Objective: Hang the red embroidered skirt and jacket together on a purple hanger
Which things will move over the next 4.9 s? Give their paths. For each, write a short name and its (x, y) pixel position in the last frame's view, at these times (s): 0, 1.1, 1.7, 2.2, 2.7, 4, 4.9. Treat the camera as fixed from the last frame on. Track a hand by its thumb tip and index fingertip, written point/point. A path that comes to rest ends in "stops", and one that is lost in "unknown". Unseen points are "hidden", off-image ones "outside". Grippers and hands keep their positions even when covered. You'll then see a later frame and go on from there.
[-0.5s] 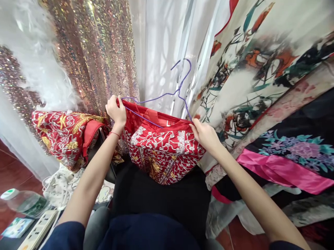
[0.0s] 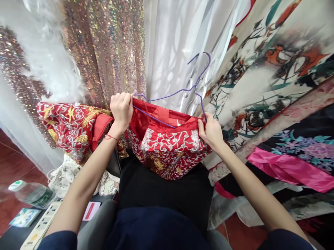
red embroidered skirt: (168, 146) (178, 147) (179, 143) (172, 149) (177, 147) (182, 148) (187, 134)
left hand: (133, 95)/(129, 104) (134, 103)/(135, 103) (134, 104)/(135, 104) (131, 104)/(129, 100) (139, 85)/(135, 77) (159, 103)/(161, 104) (160, 90)/(163, 92)
right hand: (198, 121)/(200, 114) (151, 144)/(156, 140) (134, 155)/(130, 155) (153, 106)/(148, 102) (161, 104)/(155, 100) unknown

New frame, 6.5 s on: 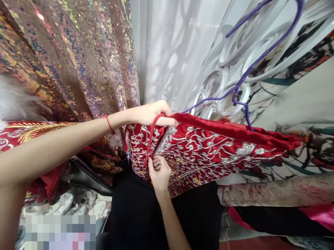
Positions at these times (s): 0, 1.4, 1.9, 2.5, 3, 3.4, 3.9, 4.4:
red embroidered skirt: (196, 153) (195, 150) (198, 149) (198, 149) (205, 156) (205, 155) (207, 156) (209, 158)
left hand: (178, 126)/(163, 132) (180, 126)/(162, 130) (180, 125)/(161, 128) (180, 126)/(162, 128) (134, 105)/(122, 104) (152, 174)/(151, 171) (158, 165)/(158, 174) (154, 166)/(151, 171)
right hand: (153, 158)/(154, 160) (156, 159)/(154, 163) (156, 157)/(152, 159) (157, 158)/(155, 157) (158, 163)/(154, 165) (157, 164)/(152, 167) (167, 148)/(160, 149) (170, 143)/(167, 149)

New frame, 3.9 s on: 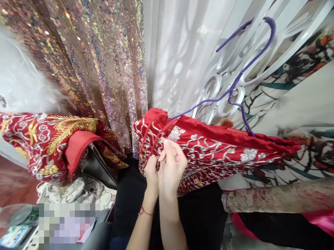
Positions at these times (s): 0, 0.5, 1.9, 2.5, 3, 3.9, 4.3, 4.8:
left hand: (159, 160)/(159, 168) (156, 160)/(153, 164) (156, 168)/(156, 169) (156, 162)/(156, 159) (157, 164)/(150, 158) (165, 161)/(162, 160) (140, 155)/(142, 154) (154, 159)/(152, 149)
right hand: (167, 141)/(161, 143) (169, 137)/(167, 142) (161, 161)/(162, 162) (155, 168)/(151, 170) (158, 165)/(153, 164) (167, 163)/(162, 166) (172, 160)/(169, 157) (167, 162)/(164, 161)

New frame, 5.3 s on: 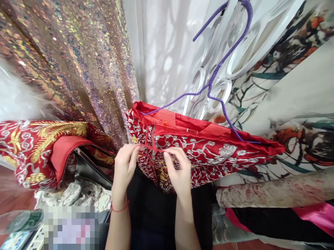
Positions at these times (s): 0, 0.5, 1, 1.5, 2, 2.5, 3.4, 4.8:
red embroidered skirt: (194, 149) (191, 151) (189, 153) (188, 158) (192, 155) (192, 155) (187, 152) (175, 149)
left hand: (137, 148)/(142, 150) (147, 136)/(148, 133) (140, 136)/(144, 136) (155, 147)/(154, 144) (154, 139)/(155, 142) (135, 121)/(134, 119) (139, 111)/(143, 103) (125, 102)/(127, 104)
right hand: (167, 153)/(163, 153) (156, 139)/(156, 137) (167, 130)/(163, 133) (155, 139)/(149, 135) (157, 135)/(151, 135) (178, 126)/(172, 126) (254, 149)/(259, 144) (245, 117)/(246, 130)

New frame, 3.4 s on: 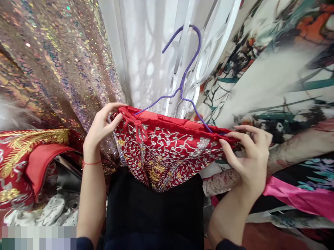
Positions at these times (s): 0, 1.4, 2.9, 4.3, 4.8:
red embroidered skirt: (170, 149) (160, 148) (163, 158) (163, 153) (163, 154)
left hand: (124, 115)/(127, 108) (109, 107)/(111, 109) (119, 125)/(118, 123) (127, 119)/(127, 121) (131, 121)/(128, 120)
right hand: (222, 141)/(225, 136) (212, 115)/(216, 126) (121, 120)/(116, 117) (139, 137)/(136, 141) (133, 116)/(133, 117)

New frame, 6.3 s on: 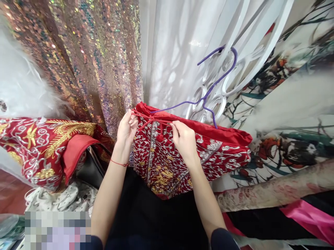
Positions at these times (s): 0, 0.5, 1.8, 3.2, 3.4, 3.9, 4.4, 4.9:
red and gold embroidered jacket: (56, 149) (56, 149) (22, 172) (134, 191) (124, 175) (107, 166) (120, 121) (128, 129)
left hand: (133, 106)/(131, 115) (140, 113)/(145, 118) (58, 191)/(16, 194) (72, 191)/(81, 192) (69, 183)/(70, 199) (78, 138)/(80, 152) (122, 126)/(123, 121) (115, 98)/(116, 95)
right hand: (172, 124)/(169, 129) (158, 134)/(164, 127) (52, 175)/(43, 166) (109, 120)/(120, 109) (118, 122)/(130, 126) (118, 126)/(115, 130) (141, 81)/(140, 81) (168, 74)/(165, 76)

